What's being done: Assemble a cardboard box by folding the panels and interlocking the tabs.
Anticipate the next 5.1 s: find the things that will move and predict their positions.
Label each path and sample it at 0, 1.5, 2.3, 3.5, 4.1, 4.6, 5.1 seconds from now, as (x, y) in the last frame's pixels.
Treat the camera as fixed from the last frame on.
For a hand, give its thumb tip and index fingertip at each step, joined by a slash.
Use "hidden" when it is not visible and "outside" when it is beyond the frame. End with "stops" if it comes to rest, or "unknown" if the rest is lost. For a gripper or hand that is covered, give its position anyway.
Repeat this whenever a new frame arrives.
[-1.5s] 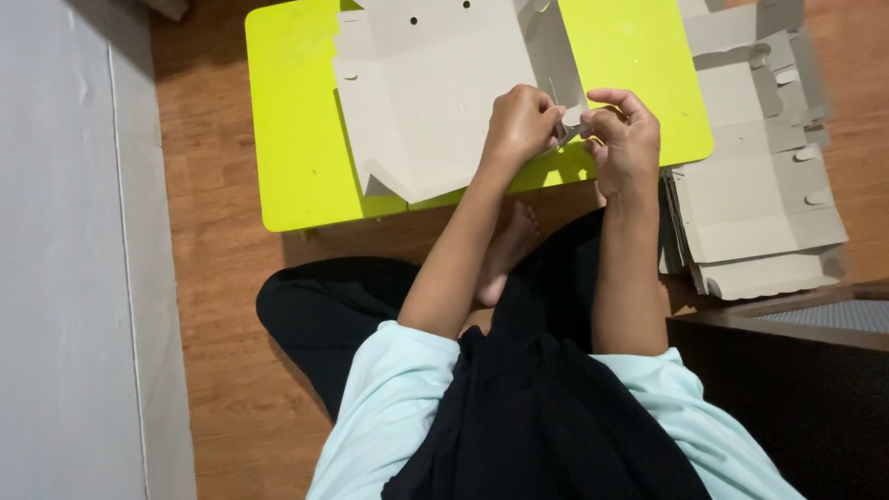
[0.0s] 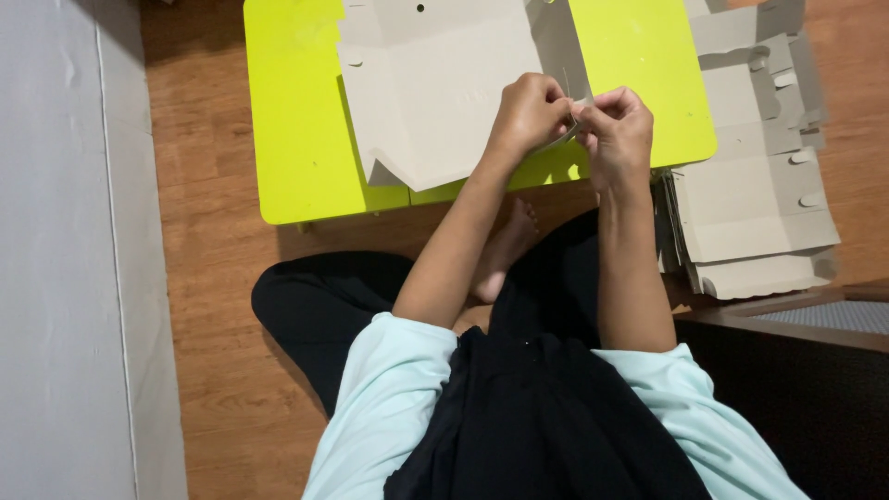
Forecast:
left hand: (564, 106)/(569, 120) (568, 111)/(556, 111) (568, 100)/(559, 104) (579, 85)/(563, 106) (591, 99)/(567, 117) (562, 185)/(550, 154) (483, 191)/(428, 143)
right hand: (575, 105)/(598, 105) (564, 106)/(582, 87) (574, 105)/(589, 100) (576, 104)/(595, 106) (589, 103)/(598, 98) (506, 105)/(512, 62) (497, 169)/(502, 116)

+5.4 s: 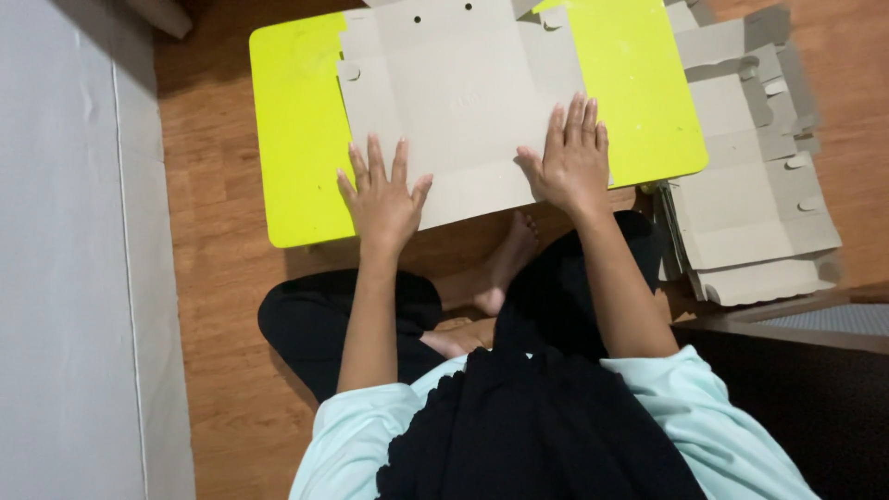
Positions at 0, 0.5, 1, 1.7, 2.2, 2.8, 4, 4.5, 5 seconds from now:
left hand: (431, 175)/(403, 144) (429, 174)/(422, 130) (606, 177)/(594, 142) (543, 110)/(540, 127) (559, 73)/(554, 84) (541, 112)/(536, 115) (541, 119)/(533, 114) (536, 120)/(533, 113) (535, 112)/(530, 114)
right hand: (514, 151)/(557, 111) (616, 110)/(612, 95) (578, 122)/(580, 121) (577, 110)/(583, 111) (563, 105)/(565, 107) (558, 119)/(568, 109) (556, 121)/(569, 100) (550, 125)/(566, 99) (556, 118)/(568, 101)

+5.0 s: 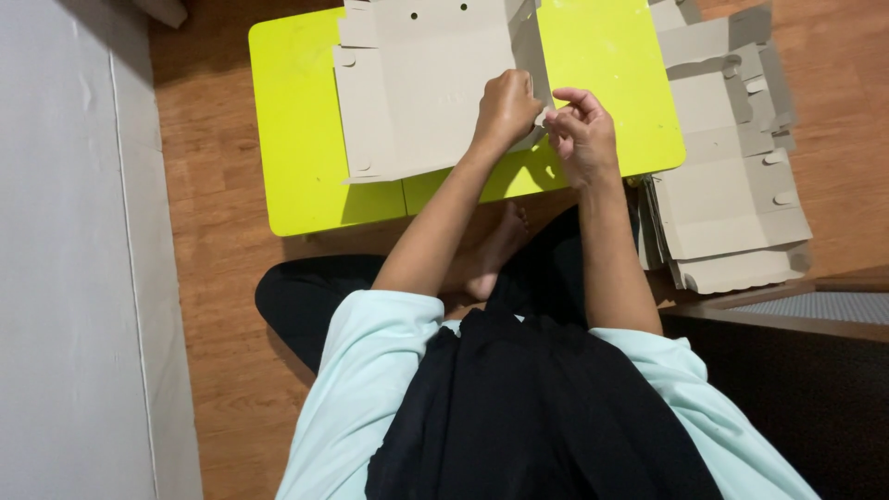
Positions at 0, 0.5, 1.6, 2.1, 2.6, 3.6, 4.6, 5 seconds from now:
left hand: (525, 103)/(520, 106) (543, 99)/(530, 107) (529, 109)/(533, 116) (545, 118)/(550, 79) (342, 149)/(349, 130) (388, 166)/(386, 136) (420, 154)/(397, 119) (417, 154)/(395, 129)
right hand: (546, 110)/(558, 93) (537, 116)/(552, 103) (544, 107)/(539, 117) (549, 107)/(551, 109) (575, 105)/(572, 106) (407, 176)/(419, 187) (421, 150)/(424, 154) (424, 137)/(431, 130)

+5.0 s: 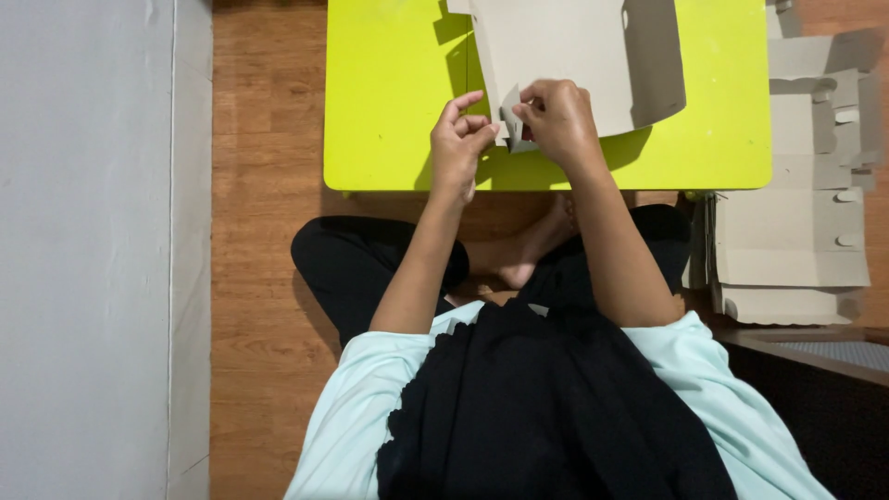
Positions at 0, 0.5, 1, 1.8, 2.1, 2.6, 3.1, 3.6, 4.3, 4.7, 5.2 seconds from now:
gray cardboard box with hinged lid: (563, 35) (557, 34) (559, 33) (556, 34) (556, 33) (552, 32) (553, 15) (555, 8) (554, 14) stops
left hand: (501, 125)/(482, 95) (490, 127)/(478, 110) (489, 127)/(477, 114) (486, 126)/(474, 110) (500, 118)/(475, 96) (497, 108)/(470, 88) (497, 119)/(481, 103) (496, 125)/(481, 112) (497, 127)/(487, 113) (486, 120)/(472, 99) (488, 114)/(481, 93)
right hand: (512, 109)/(519, 102) (506, 106)/(507, 114) (510, 117)/(506, 104) (497, 110)/(503, 113) (492, 109)/(500, 112) (493, 103)/(496, 114) (505, 112)/(498, 105) (508, 125)/(501, 107) (504, 136)/(493, 115) (503, 133)/(494, 112) (495, 140)/(484, 120)

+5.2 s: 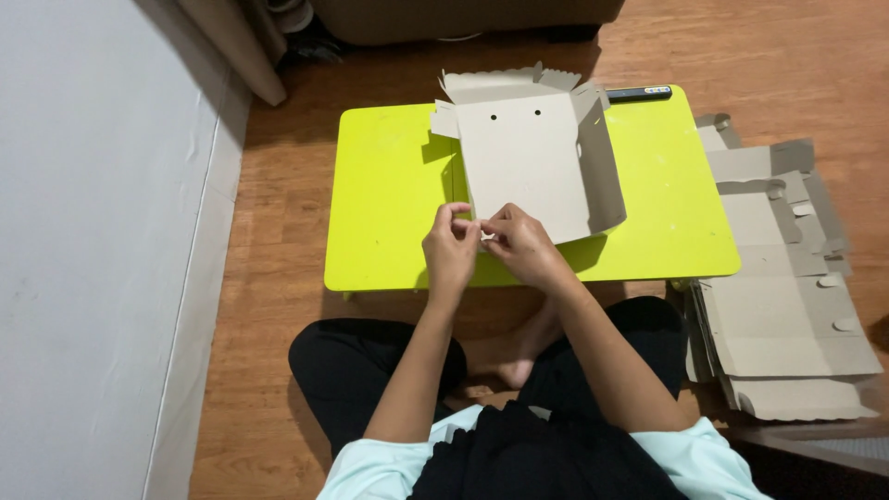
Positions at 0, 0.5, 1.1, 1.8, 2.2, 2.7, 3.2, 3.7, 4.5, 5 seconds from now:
gray cardboard box with hinged lid: (522, 153) (520, 153) (518, 156) (511, 181) (485, 179) (494, 183) (494, 181) (495, 181) (501, 170) (503, 165)
left hand: (478, 225)/(472, 209) (476, 204)/(456, 168) (424, 109)/(433, 118) (454, 170)/(446, 149) (427, 150)/(392, 122) (437, 148)/(439, 151) (436, 159)/(432, 150) (459, 163)/(438, 144) (436, 185)/(436, 160) (430, 166)/(429, 159)
right hand: (486, 245)/(476, 230) (603, 132)/(604, 119) (580, 160)/(601, 120) (576, 165)/(591, 132) (560, 180)/(566, 158) (549, 177)/(554, 152) (562, 182)/(561, 146) (562, 181)/(560, 147) (429, 143)/(447, 149) (439, 157)/(445, 169)

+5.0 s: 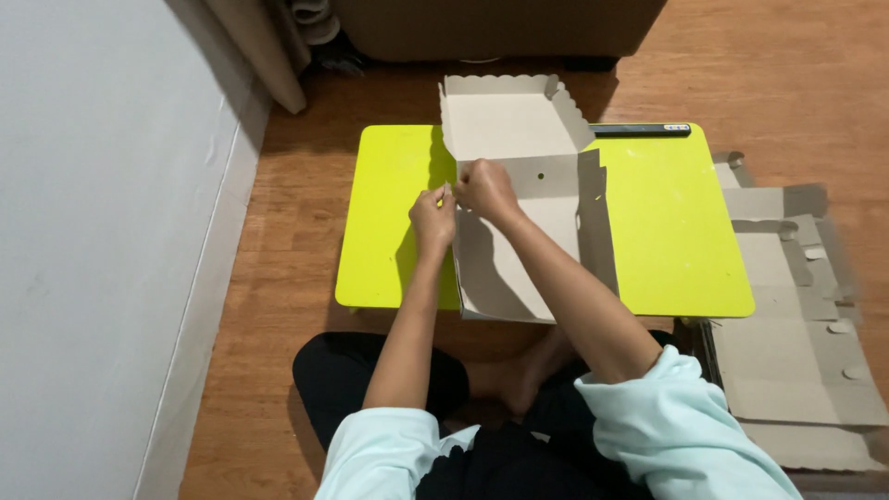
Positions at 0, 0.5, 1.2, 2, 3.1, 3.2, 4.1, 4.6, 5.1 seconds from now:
left hand: (448, 195)/(447, 187) (465, 180)/(462, 185) (455, 188)/(457, 197) (464, 171)/(461, 184) (458, 178)/(462, 174) (456, 178)/(461, 173) (465, 178)/(466, 172) (458, 177)/(463, 169) (568, 142)/(557, 136)
right hand: (458, 187)/(464, 200) (465, 209)/(460, 213) (589, 221)/(604, 202) (599, 212)/(605, 196) (598, 218)/(587, 182) (603, 220)/(588, 180) (617, 196)/(606, 175) (613, 194)/(599, 173) (607, 198)/(599, 186)

